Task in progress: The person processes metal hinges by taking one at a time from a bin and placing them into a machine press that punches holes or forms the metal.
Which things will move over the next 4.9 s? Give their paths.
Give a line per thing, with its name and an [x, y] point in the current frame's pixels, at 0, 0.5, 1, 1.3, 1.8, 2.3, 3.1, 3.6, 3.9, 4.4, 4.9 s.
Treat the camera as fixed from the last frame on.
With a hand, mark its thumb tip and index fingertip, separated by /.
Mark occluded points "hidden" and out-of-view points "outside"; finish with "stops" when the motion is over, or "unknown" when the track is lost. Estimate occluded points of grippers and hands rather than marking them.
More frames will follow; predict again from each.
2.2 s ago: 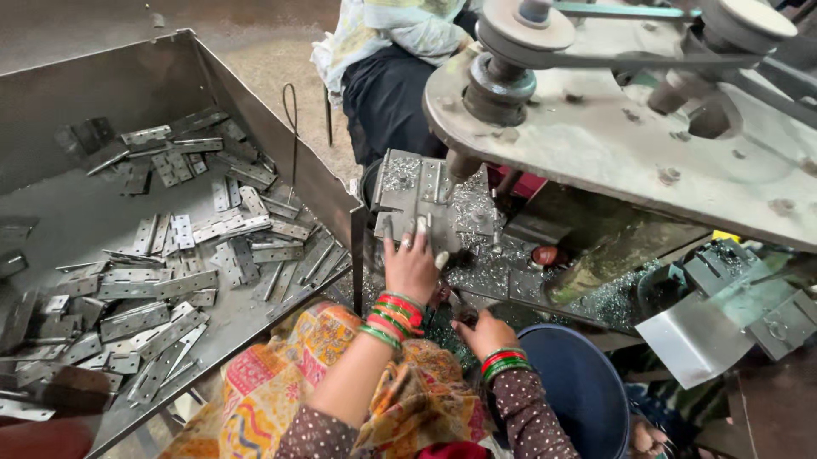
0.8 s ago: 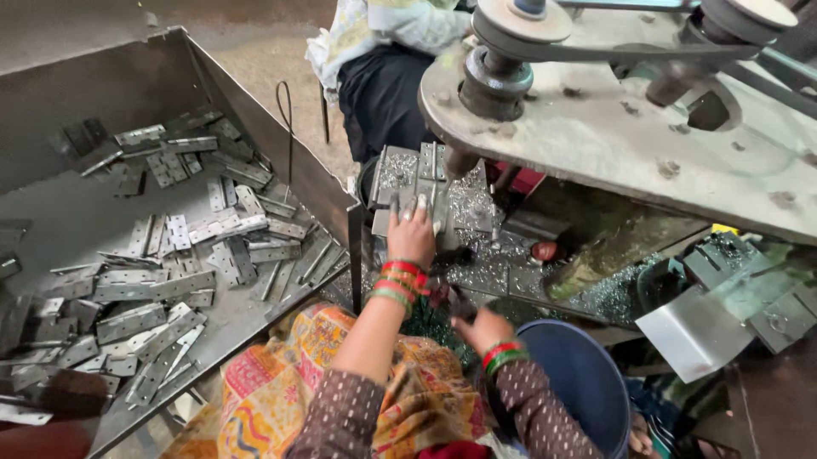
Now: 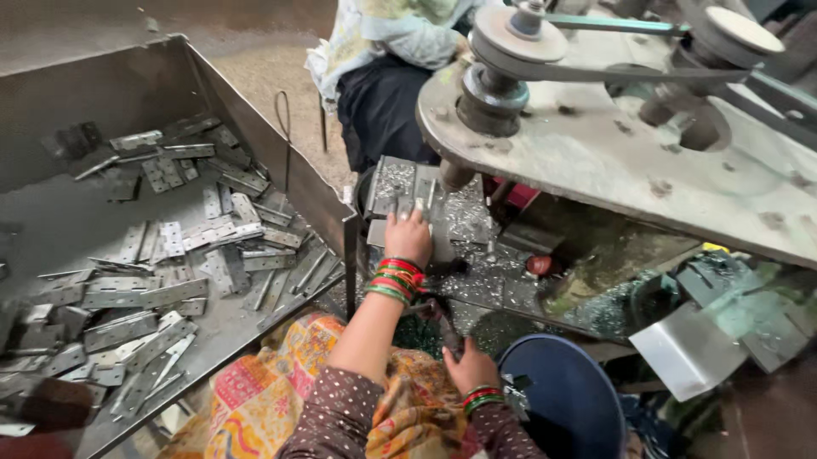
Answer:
dark machine lever handle: [452, 342] [451, 338] [459, 315] [456, 316] [456, 318] [453, 338] [458, 314] [460, 317] [455, 336] [476, 324] [475, 322]
steel hinge: [428, 198] [428, 187] [429, 248] [428, 212] [421, 233] [423, 219] [426, 204] [427, 193] [425, 188] hidden hidden
steel hinge: [156, 344] [156, 344] [156, 344] [156, 344] [156, 344] [156, 344] [156, 344] [156, 344] [156, 344] [123, 366] [91, 387]
left hand: [424, 230]/[422, 228] [424, 218]/[423, 219] [429, 277]/[428, 257] [437, 228]/[431, 228] [434, 264]/[411, 244] [423, 244]/[422, 241] [422, 231]/[422, 226] [424, 230]/[423, 231] [423, 236]/[425, 235] [385, 247]/[381, 232] [147, 367]/[145, 356]
right hand: [445, 349]/[471, 337] [444, 343]/[464, 340] [449, 323]/[473, 326] [447, 325]/[472, 324] [444, 328]/[470, 327] [445, 343]/[469, 335] [451, 329]/[474, 329] [450, 330]/[476, 327] [444, 344]/[468, 333] [464, 332]/[483, 330] [463, 330]/[488, 330]

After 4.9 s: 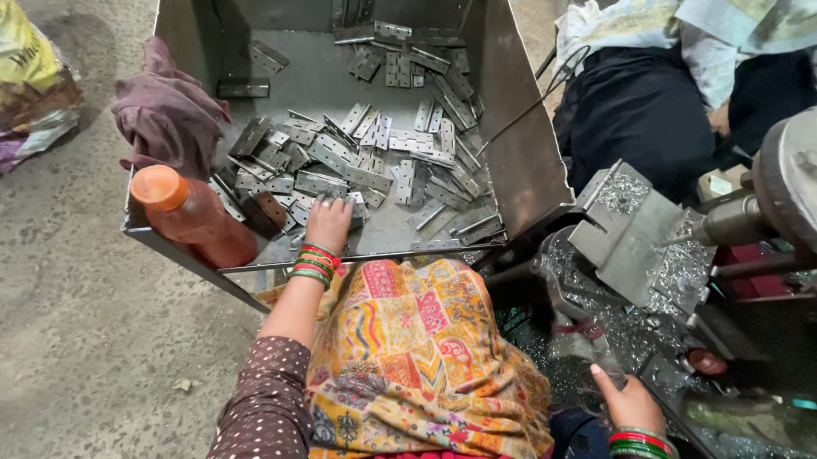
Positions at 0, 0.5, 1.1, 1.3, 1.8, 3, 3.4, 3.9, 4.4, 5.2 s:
dark machine lever handle: [610, 370] [601, 365] [600, 364] [603, 362] [583, 370] [586, 370] [593, 365] stops
steel hinge: [332, 204] [449, 185] [657, 279] [660, 256] [663, 256] [669, 237] [671, 233] [666, 248] [721, 276] [657, 256]
left hand: [345, 213]/[348, 204] [439, 206]/[445, 178] [622, 303]/[618, 285] [634, 275]/[630, 260] [637, 274]/[631, 262] [628, 258]/[625, 257] [625, 264]/[622, 262] [625, 275]/[618, 275] [685, 287]/[679, 271] [645, 279]/[632, 259]
right hand: [596, 368]/[614, 386] [587, 369]/[607, 378] [588, 364]/[612, 380] [587, 362]/[613, 381] [574, 365]/[594, 382] [568, 375]/[591, 386] [579, 372]/[597, 386] [584, 367]/[604, 385] [589, 362]/[611, 379] [583, 366]/[607, 382]

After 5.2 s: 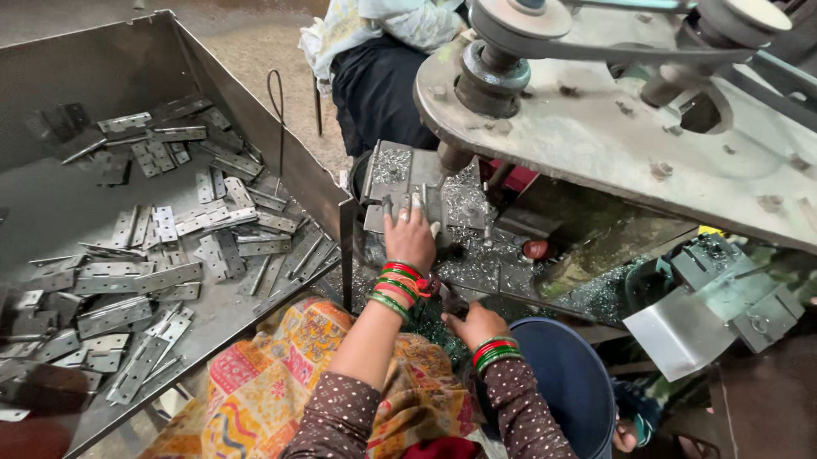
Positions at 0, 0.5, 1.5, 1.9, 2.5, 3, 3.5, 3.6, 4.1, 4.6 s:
dark machine lever handle: [456, 306] [455, 302] [457, 307] [455, 322] [458, 318] [475, 309] [477, 308] [480, 311] [455, 312] [451, 314]
steel hinge: [423, 205] [422, 208] [424, 191] [425, 181] [414, 178] [414, 178] [414, 178] [414, 178] [414, 178] [418, 163]
steel hinge: [115, 315] [115, 315] [115, 315] [115, 315] [115, 315] [116, 329] [109, 322] [143, 312] [402, 215] [416, 204]
left hand: [435, 224]/[420, 213] [422, 233]/[420, 227] [420, 225]/[420, 224] [421, 224]/[420, 224] [378, 250]/[379, 233] [116, 330]/[116, 317] [117, 328]/[115, 316] [134, 321]/[136, 305] [409, 236]/[385, 214] [428, 224]/[412, 214]
right hand: [446, 318]/[473, 314] [445, 311]/[470, 312] [448, 317]/[469, 316] [446, 329]/[473, 320] [445, 329]/[473, 334] [463, 318]/[489, 315] [465, 318]/[493, 310] [465, 320]/[492, 315] [446, 323]/[470, 322] [440, 325]/[467, 325]

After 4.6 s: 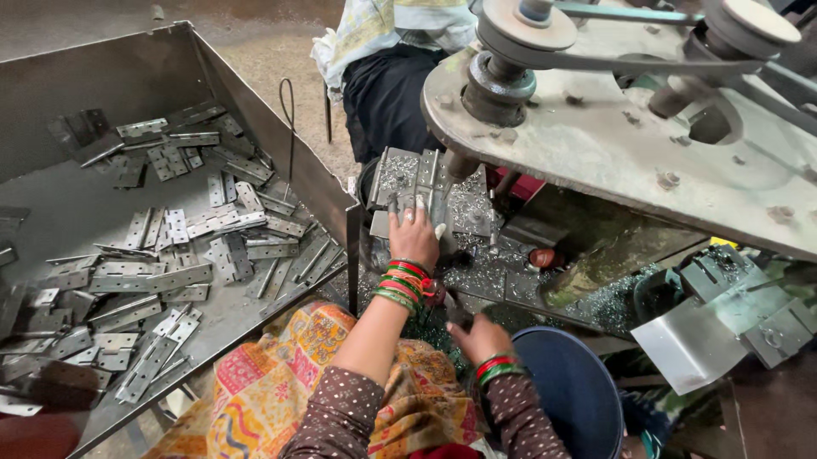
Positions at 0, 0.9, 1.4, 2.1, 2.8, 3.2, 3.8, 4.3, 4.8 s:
steel hinge: [431, 166] [437, 153] [436, 148] hidden hidden hidden hidden hidden hidden
steel hinge: [428, 207] [436, 194] [435, 186] [436, 229] [418, 218] [427, 210] [432, 193] [435, 185] [437, 176]
left hand: [440, 226]/[423, 216] [433, 225]/[431, 212] [431, 219]/[431, 218] [432, 262]/[430, 247] [431, 244]/[419, 223] [438, 227]/[425, 209] [430, 221]/[429, 216] stops

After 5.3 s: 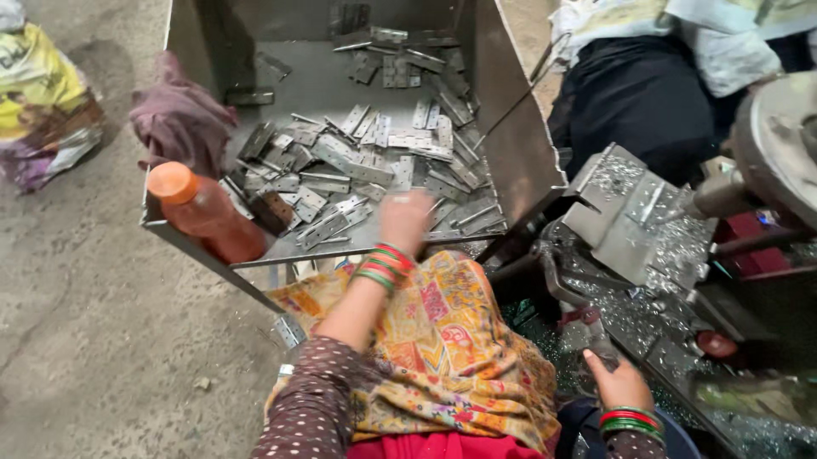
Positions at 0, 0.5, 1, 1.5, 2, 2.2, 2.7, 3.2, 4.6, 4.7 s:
dark machine lever handle: [603, 352] [606, 352] [600, 348] [591, 338] [593, 331] [571, 344] [580, 348] [584, 345] [584, 340] [571, 346]
steel hinge: [646, 204] [646, 204] [646, 204] [646, 204] [646, 204] [660, 178] [671, 178] [674, 175] hidden hidden
steel hinge: [322, 229] [324, 224] [356, 206] [626, 233] [630, 221] [633, 215] [641, 216] [646, 213] [656, 197] [656, 193]
left hand: [424, 210]/[425, 209] [329, 219]/[327, 218] [353, 208]/[347, 192] [602, 261]/[609, 237] [639, 247]/[617, 221] [638, 243]/[618, 220] [623, 239]/[618, 237] [624, 238]/[618, 237] [628, 221]/[624, 224] [631, 219]/[628, 221]
right hand: [587, 352]/[607, 364] [590, 350]/[609, 372] [582, 350]/[607, 367] [577, 341]/[598, 361] [579, 334]/[605, 353] [562, 345]/[587, 354] [571, 346]/[588, 362] [572, 343]/[592, 359] [573, 343]/[589, 358] [563, 343]/[590, 352]

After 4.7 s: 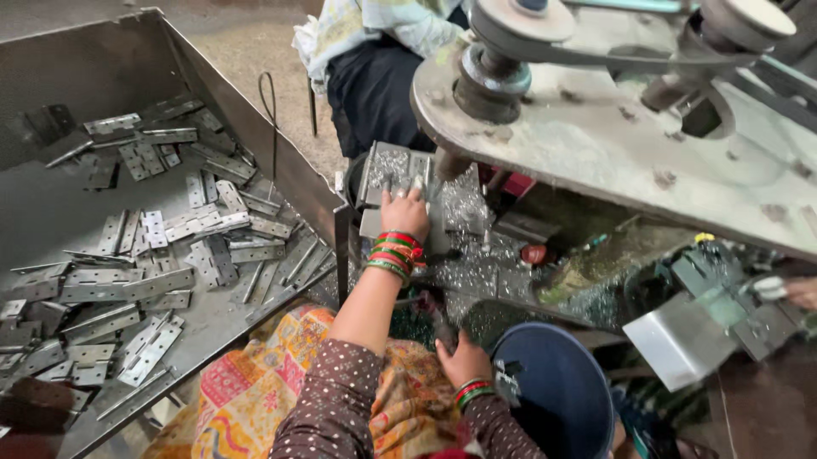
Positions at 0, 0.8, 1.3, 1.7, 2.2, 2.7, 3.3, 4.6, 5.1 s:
dark machine lever handle: [446, 335] [452, 316] [452, 318] [452, 326] [449, 328] [449, 329] [452, 338] [475, 315] [485, 321]
steel hinge: [424, 181] [422, 222] [420, 225] [419, 209] [420, 206] [424, 195] [428, 193] hidden hidden
left hand: [421, 210]/[422, 211] [427, 245]/[428, 237] [430, 250]/[408, 236] [429, 231]/[421, 228] [423, 238]/[419, 237] [419, 224]/[419, 225] [423, 225]/[421, 224] [256, 279]/[248, 267] [211, 274]/[193, 264]
right hand: [437, 339]/[462, 330] [443, 327]/[467, 325] [442, 329]/[469, 327] [442, 332]/[464, 331] [440, 334]/[461, 329] [441, 336]/[455, 330] [444, 345]/[470, 334] [462, 324]/[489, 317] [472, 330]/[498, 324]

